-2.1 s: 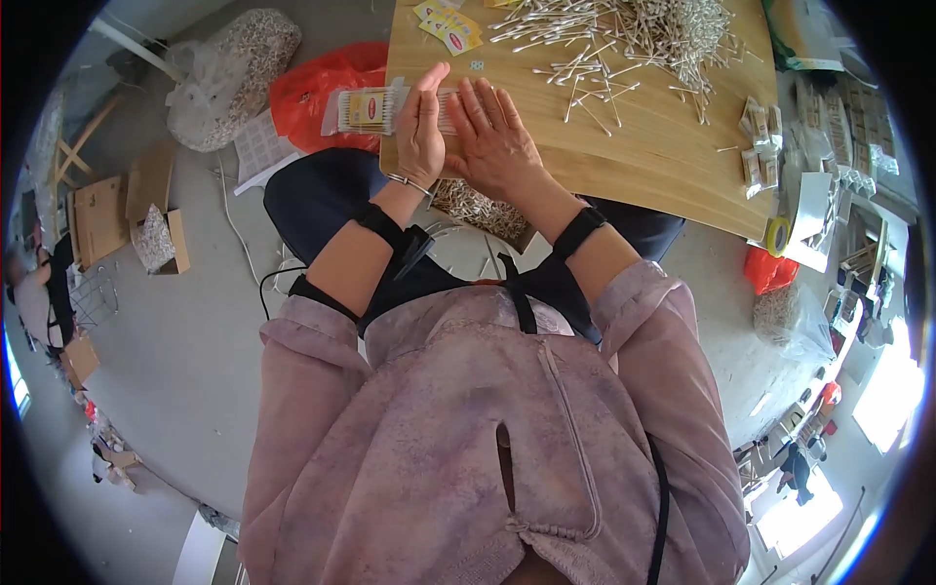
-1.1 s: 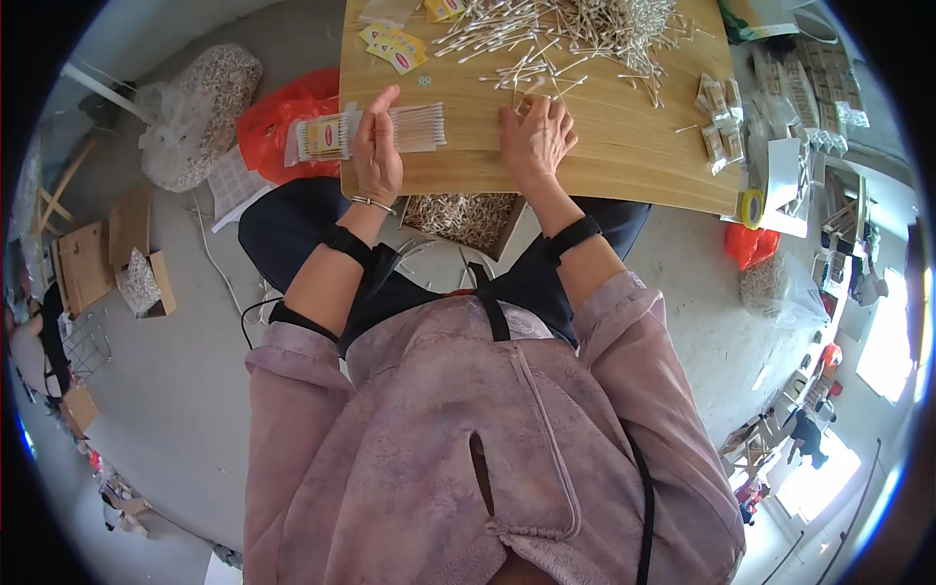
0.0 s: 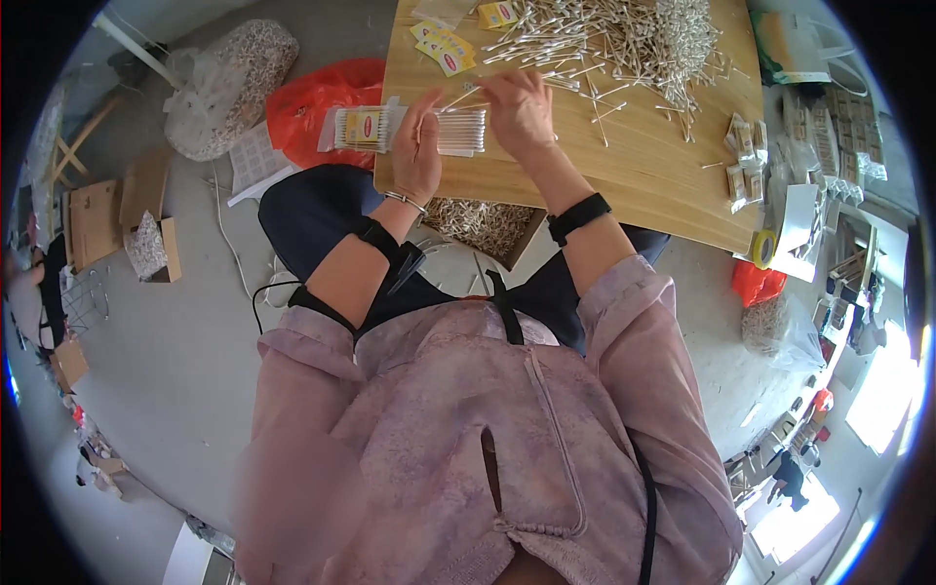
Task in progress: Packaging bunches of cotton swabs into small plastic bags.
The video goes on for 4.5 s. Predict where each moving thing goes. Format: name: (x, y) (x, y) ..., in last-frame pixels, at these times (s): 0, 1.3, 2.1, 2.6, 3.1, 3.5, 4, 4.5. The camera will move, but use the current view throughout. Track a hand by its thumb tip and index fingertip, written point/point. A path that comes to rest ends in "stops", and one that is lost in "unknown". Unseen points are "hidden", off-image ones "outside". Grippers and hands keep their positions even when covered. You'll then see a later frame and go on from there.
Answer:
single cotton swab: hidden hidden hidden (545, 109) (509, 92) (514, 98) (508, 94) (454, 104)
left hand: (431, 112)/(438, 91) (431, 110)/(439, 91) (451, 117)/(454, 96) (425, 103)/(434, 85) stops
right hand: (488, 95)/(477, 88) (485, 114)/(474, 101) (524, 114)/(530, 111) (546, 136)/(551, 129) (513, 100)/(521, 82) (477, 109)/(478, 83) (507, 107)/(511, 91) (472, 105)/(471, 99)

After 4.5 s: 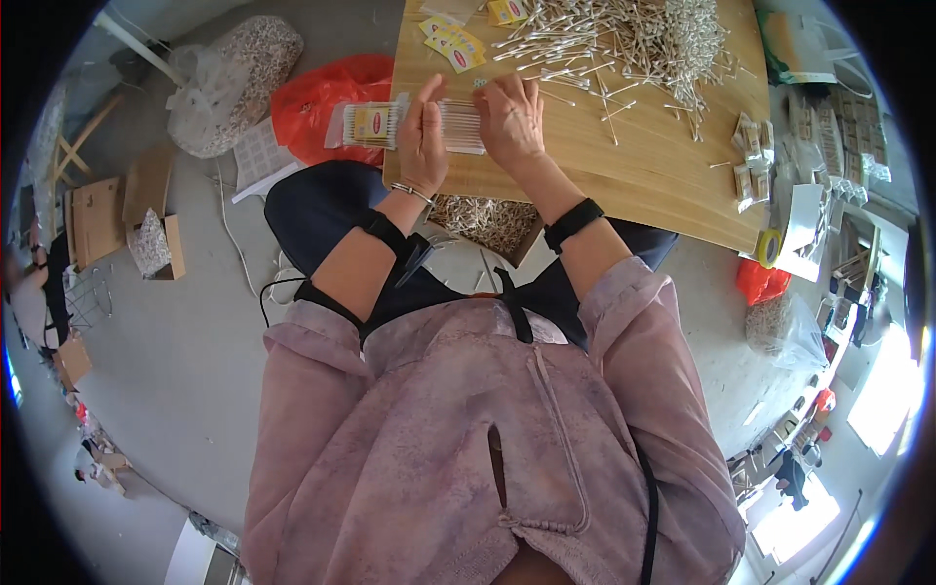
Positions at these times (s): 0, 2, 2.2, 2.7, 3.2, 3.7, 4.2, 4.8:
left hand: (429, 103)/(437, 79) (451, 151)/(453, 131) (455, 166)/(451, 139) (465, 174)/(455, 139) (465, 168)/(453, 131) (472, 161)/(455, 125) (478, 157)/(456, 119) (478, 154)/(458, 113)
right hand: (480, 102)/(480, 96) (441, 161)/(471, 96) (449, 160)/(474, 94) (454, 160)/(475, 95) (454, 158)/(474, 95) (456, 154)/(473, 95) stops

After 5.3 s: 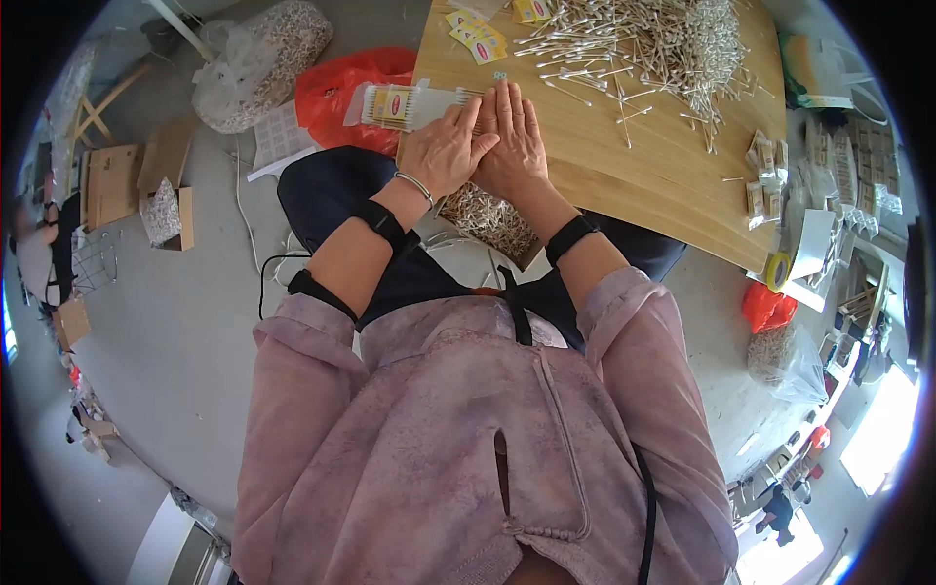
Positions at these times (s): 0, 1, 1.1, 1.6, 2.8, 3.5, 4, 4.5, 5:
row of aligned cotton swabs: (477, 111) (471, 115) (470, 117) (470, 121) (457, 124) (461, 120) (462, 119) (456, 119) (453, 119)
single cotton swab: hidden hidden (483, 84) (485, 63) stops
left hand: (494, 137)/(475, 99) (476, 85)/(467, 84) (472, 89)/(462, 85) (467, 105)/(472, 82) (442, 117)/(463, 87) (450, 117)/(464, 91) (448, 101)/(458, 81) (441, 96)/(449, 72) (440, 104)/(451, 74)
right hand: (466, 141)/(492, 91) (447, 156)/(492, 90) (443, 158)/(490, 91) (448, 151)/(487, 94) (436, 157)/(477, 99) unknown

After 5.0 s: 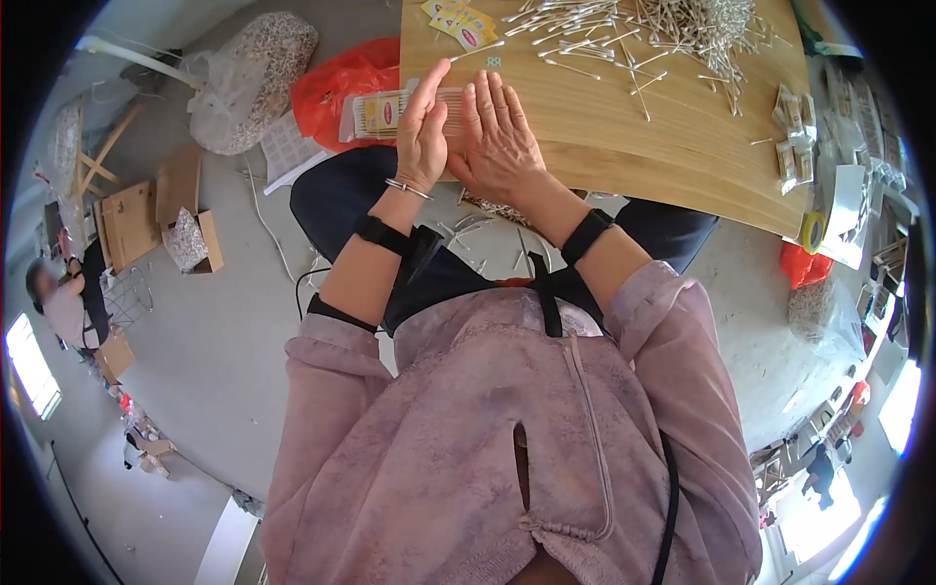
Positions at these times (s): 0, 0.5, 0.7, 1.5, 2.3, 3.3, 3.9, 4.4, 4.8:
right hand: (450, 151)/(472, 88) (454, 137)/(471, 82) (454, 136)/(467, 82) (459, 132)/(467, 82) (448, 137)/(466, 80) stops

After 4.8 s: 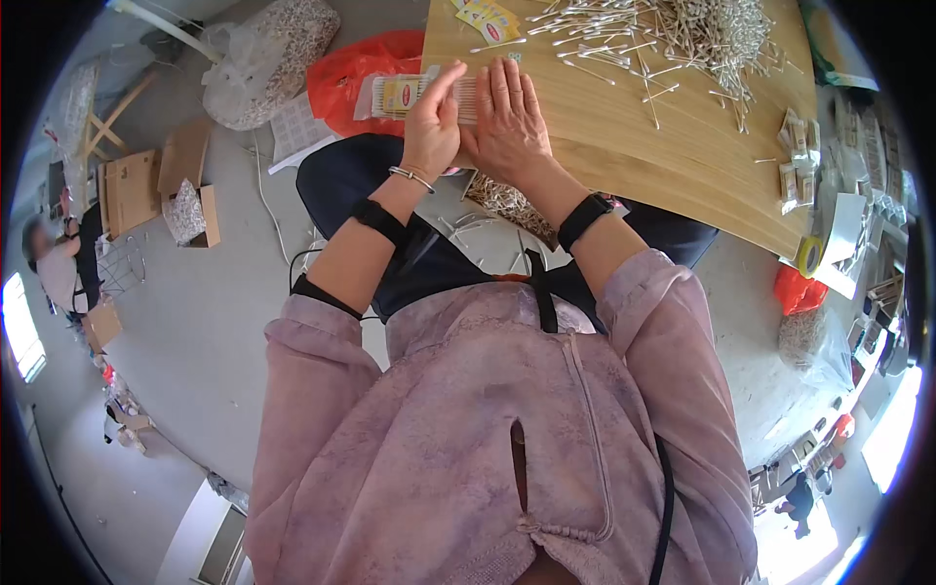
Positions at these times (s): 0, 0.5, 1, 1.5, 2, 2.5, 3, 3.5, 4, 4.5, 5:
row of aligned cotton swabs: (467, 99) (465, 102) (462, 99) (482, 99) stops
single cotton swab: hidden hidden hidden (479, 116) (482, 112) (486, 108) (506, 170) hidden hidden hidden hidden
left hand: (454, 98)/(468, 69) (449, 90)/(452, 63) (434, 84)/(445, 59) (454, 126)/(463, 121) (477, 155)/(480, 150) (468, 109)/(468, 103) (486, 148)/(479, 142) (484, 130)/(492, 116) (493, 118)/(484, 79) (484, 94)/(461, 57) (470, 86)/(467, 54)
right hand: (460, 125)/(486, 70) (458, 125)/(483, 72) (473, 123)/(484, 73) (498, 126)/(496, 116) (497, 124)/(497, 114) (503, 118)/(506, 109) (529, 184)/(534, 180) (504, 87)/(495, 72) (514, 66)/(506, 51) (517, 63)/(516, 60) (507, 82)/(497, 63)

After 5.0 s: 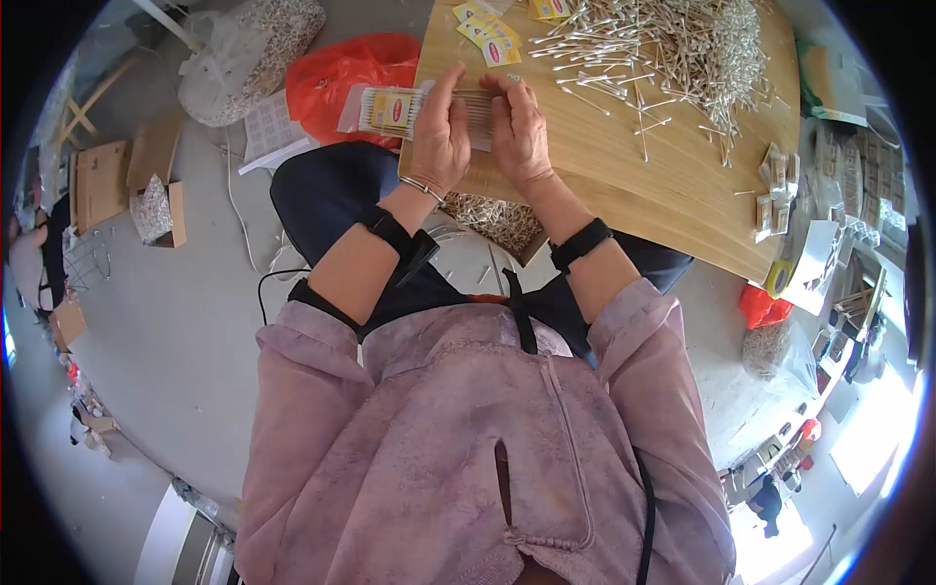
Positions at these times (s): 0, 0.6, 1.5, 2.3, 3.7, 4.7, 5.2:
left hand: (460, 102)/(461, 68) (457, 100)/(463, 71) (454, 97)/(464, 75) (476, 169)/(469, 133) (483, 148)/(470, 110) (468, 133)/(468, 91) (472, 130)/(466, 91)
right hand: (498, 101)/(490, 80) (499, 113)/(493, 88) (459, 154)/(488, 94) (469, 158)/(493, 89) (463, 153)/(489, 91) stops

